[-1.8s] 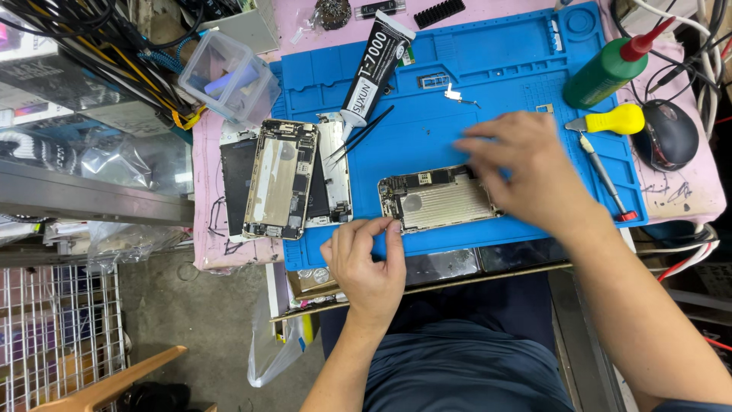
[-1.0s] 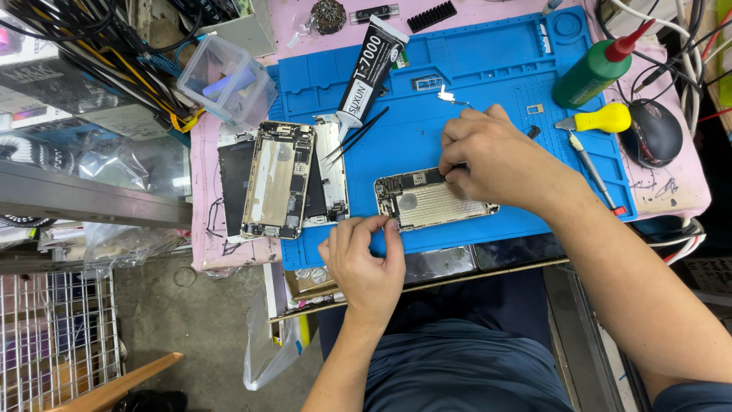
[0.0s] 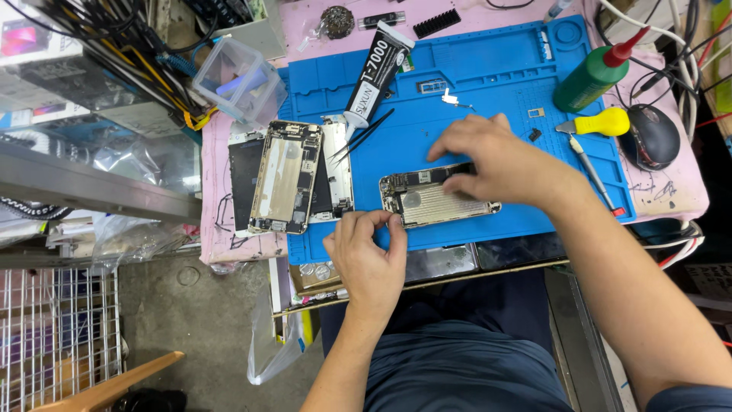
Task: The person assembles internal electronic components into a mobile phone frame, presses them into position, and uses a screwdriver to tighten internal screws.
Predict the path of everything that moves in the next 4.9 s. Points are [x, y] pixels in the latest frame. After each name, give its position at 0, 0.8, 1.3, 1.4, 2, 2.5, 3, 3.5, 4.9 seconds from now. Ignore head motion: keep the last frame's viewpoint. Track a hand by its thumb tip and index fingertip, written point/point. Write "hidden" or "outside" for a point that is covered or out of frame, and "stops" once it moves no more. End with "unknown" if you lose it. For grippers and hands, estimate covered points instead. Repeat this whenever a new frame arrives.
black L-shaped logic board: [424, 177] [461, 184] [457, 195] [456, 197] [459, 199] [458, 206] [454, 218] [437, 213] [458, 168]
left hand: [398, 219]/[390, 218] [393, 230]/[388, 211] [398, 212]/[393, 193] [397, 207]/[395, 192] [401, 204]/[400, 197] [401, 208]/[400, 201] [400, 211]/[399, 206] [398, 210]/[398, 204] [416, 232]/[386, 148]
right hand: [447, 194]/[435, 164] [475, 196]/[453, 184] [475, 208]/[448, 191] [473, 209]/[444, 193] [476, 213]/[448, 193] [478, 222]/[448, 206] [472, 235]/[440, 221] [441, 232]/[438, 200] [447, 182]/[441, 163]

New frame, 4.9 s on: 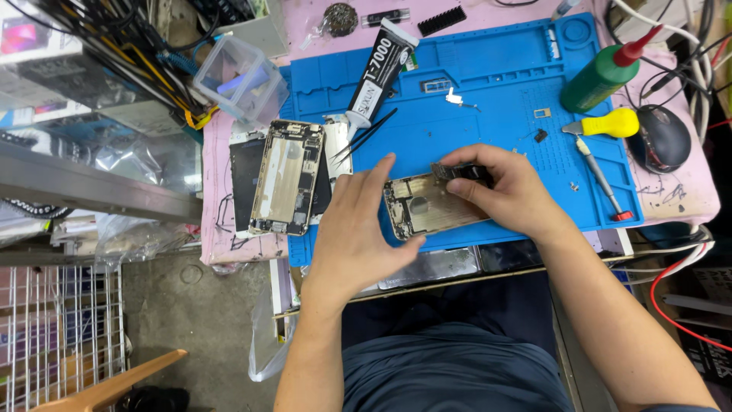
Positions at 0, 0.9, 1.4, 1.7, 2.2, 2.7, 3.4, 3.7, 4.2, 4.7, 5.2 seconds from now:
silver phone frame: [440, 205] [445, 192] [456, 190] [453, 197] [454, 201] [454, 202] [444, 203] [441, 200] [437, 209] [429, 223] [432, 200]
black L-shaped logic board: [463, 173] [498, 149] [504, 155] [500, 193] [494, 211] [497, 212] [496, 193] [505, 165] [514, 208] [482, 217] [495, 206]
left hand: [418, 240]/[390, 153] [424, 186]/[423, 182] [430, 181]/[432, 179] [426, 186]/[428, 189] [426, 189]/[428, 192] [428, 190]/[428, 195] [422, 191]/[427, 191] [424, 190]/[429, 185] [417, 208]/[439, 180] [452, 249]/[439, 174] [432, 219]/[415, 215]
right hand: [452, 188]/[446, 167] [513, 158]/[485, 147] [521, 164]/[491, 156] [521, 204]/[487, 199] [513, 221]/[480, 216] [517, 223]/[484, 218] [515, 206]/[480, 198] [490, 190]/[490, 175] [464, 217]/[462, 216] [447, 220]/[442, 222] [485, 231]/[462, 192]

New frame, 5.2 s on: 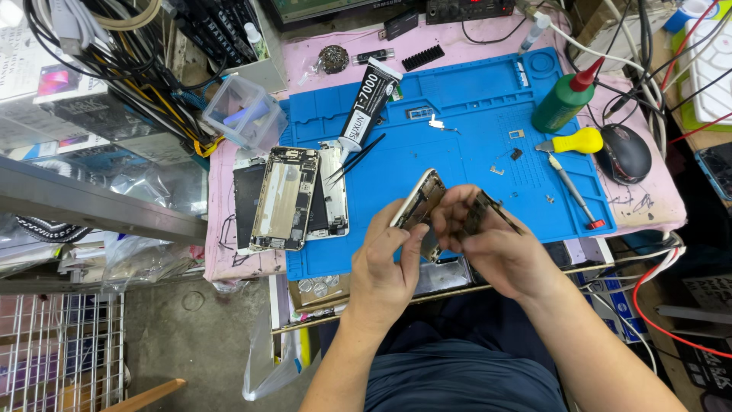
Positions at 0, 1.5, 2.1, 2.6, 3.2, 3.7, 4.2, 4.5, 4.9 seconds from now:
silver phone frame: [420, 211] [447, 213] [441, 190] [442, 193] [450, 198] [449, 202] [449, 214] [448, 223] [455, 228]
black L-shaped logic board: [476, 214] [515, 215] [510, 207] [508, 211] [497, 234] [489, 253] [494, 224] [487, 233] [460, 252]
left hand: [422, 228]/[405, 224] [438, 208]/[429, 201] [437, 201]/[429, 190] [441, 209]/[439, 200] [443, 207]/[440, 198] [441, 209]/[440, 198] [441, 231]/[439, 218] [440, 241]/[438, 228] [445, 257]/[442, 240]
right hand: [468, 236]/[447, 204] [469, 205]/[496, 200] [465, 184]/[484, 184] [464, 190]/[485, 188] [502, 272]/[490, 264] [492, 266]/[476, 233] [479, 276]/[483, 270] [481, 263]/[480, 263] [468, 260]/[473, 254]

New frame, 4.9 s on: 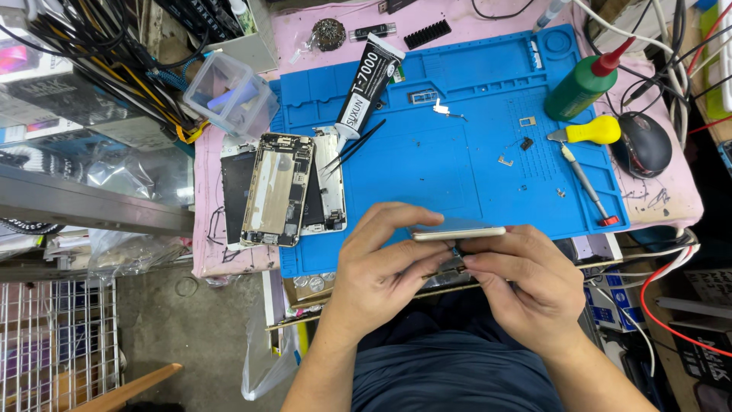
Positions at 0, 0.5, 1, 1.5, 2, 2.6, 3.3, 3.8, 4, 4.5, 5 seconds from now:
black L-shaped logic board: [461, 254] [465, 265] [461, 269] [457, 271] [461, 273] [466, 278] [506, 294] [499, 288] [499, 287] [477, 287] [460, 286]
left hand: [446, 261]/[443, 243] [433, 262]/[441, 250] [433, 270]/[439, 265] [429, 283]/[436, 271] [439, 279]/[452, 262] [441, 279]/[451, 260] [452, 275]/[459, 258] [454, 276]/[446, 259] [457, 274]/[449, 264] [450, 267]/[440, 258] [449, 261]/[440, 252]
right hand: [469, 262]/[475, 258] [474, 267]/[479, 265] [471, 274]/[474, 268] [467, 276]/[474, 272] [464, 276]/[476, 275] [470, 286]/[484, 284] [463, 268]/[477, 257] [458, 268]/[470, 258] [457, 267]/[467, 259] [500, 312]/[468, 279] [463, 294]/[455, 275]

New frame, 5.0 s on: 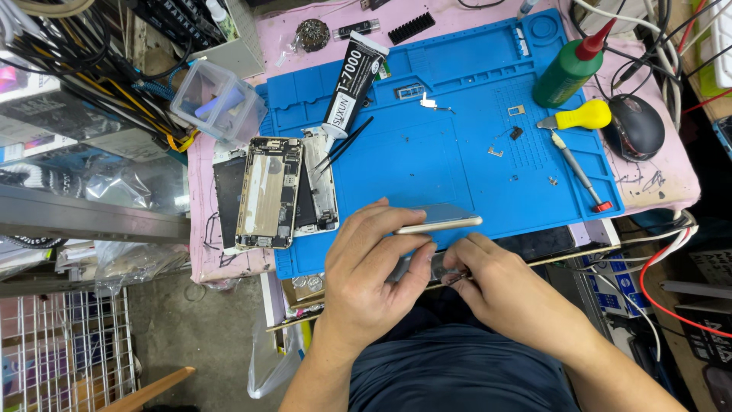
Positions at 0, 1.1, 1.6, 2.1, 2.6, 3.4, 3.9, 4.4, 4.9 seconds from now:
silver phone frame: [438, 217] [446, 233] [448, 232] [448, 232] [446, 232] [446, 232] [447, 232] [441, 230] [453, 216]
black L-shaped logic board: [453, 275] [454, 277] [457, 280] [457, 282] [456, 282] [456, 284] [457, 284] [449, 283] [453, 249]
left hand: [433, 249]/[423, 240] [442, 289]/[442, 270] [446, 289]/[446, 270] [447, 288]/[446, 268] [445, 288]/[447, 266] [447, 288]/[446, 268] [447, 288]/[446, 268] [435, 279]/[437, 264] [413, 247]/[431, 224]
right hand: [455, 283]/[448, 264] [465, 270]/[471, 268] [464, 264]/[477, 266] [465, 262]/[473, 260] [462, 265]/[471, 265] [463, 266]/[472, 264] [460, 267]/[470, 265] [454, 271]/[465, 267] [463, 246]/[475, 230]

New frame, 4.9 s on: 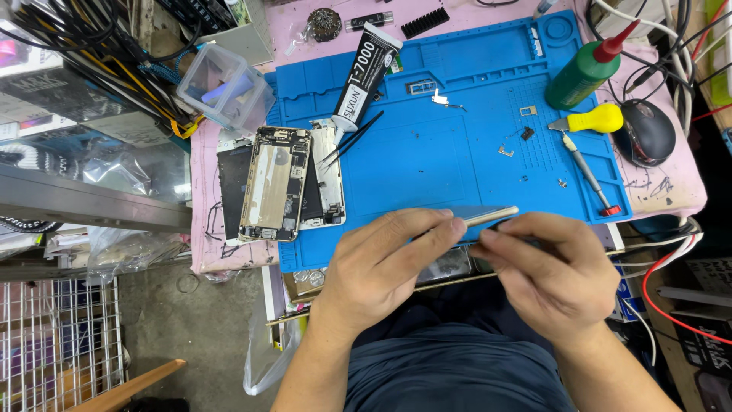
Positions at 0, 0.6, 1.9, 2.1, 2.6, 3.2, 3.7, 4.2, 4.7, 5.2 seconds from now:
silver phone frame: [472, 217] [461, 241] [444, 237] [444, 237] [442, 237] [439, 237] [437, 234] [448, 199] stops
black L-shaped logic board: [469, 250] [478, 205] [455, 217] [460, 218] [460, 221] [455, 217] [454, 217] [438, 177] [441, 182] [445, 181]
left hand: [430, 247]/[454, 225] [428, 216]/[435, 190] [409, 217]/[397, 185] [407, 218]/[402, 191] [406, 217]/[400, 192] [402, 218]/[398, 194] [399, 221]/[392, 196] [401, 223]/[395, 185] [404, 225]/[392, 180] [418, 220]/[416, 159]
right hand: [478, 248]/[493, 233] [475, 209]/[488, 188] [454, 230]/[463, 205] [460, 227]/[466, 203] [460, 229]/[470, 206] [456, 231]/[462, 209] [450, 232]/[459, 205] [450, 190]/[441, 168] [454, 199]/[449, 167] [465, 196]/[464, 176]

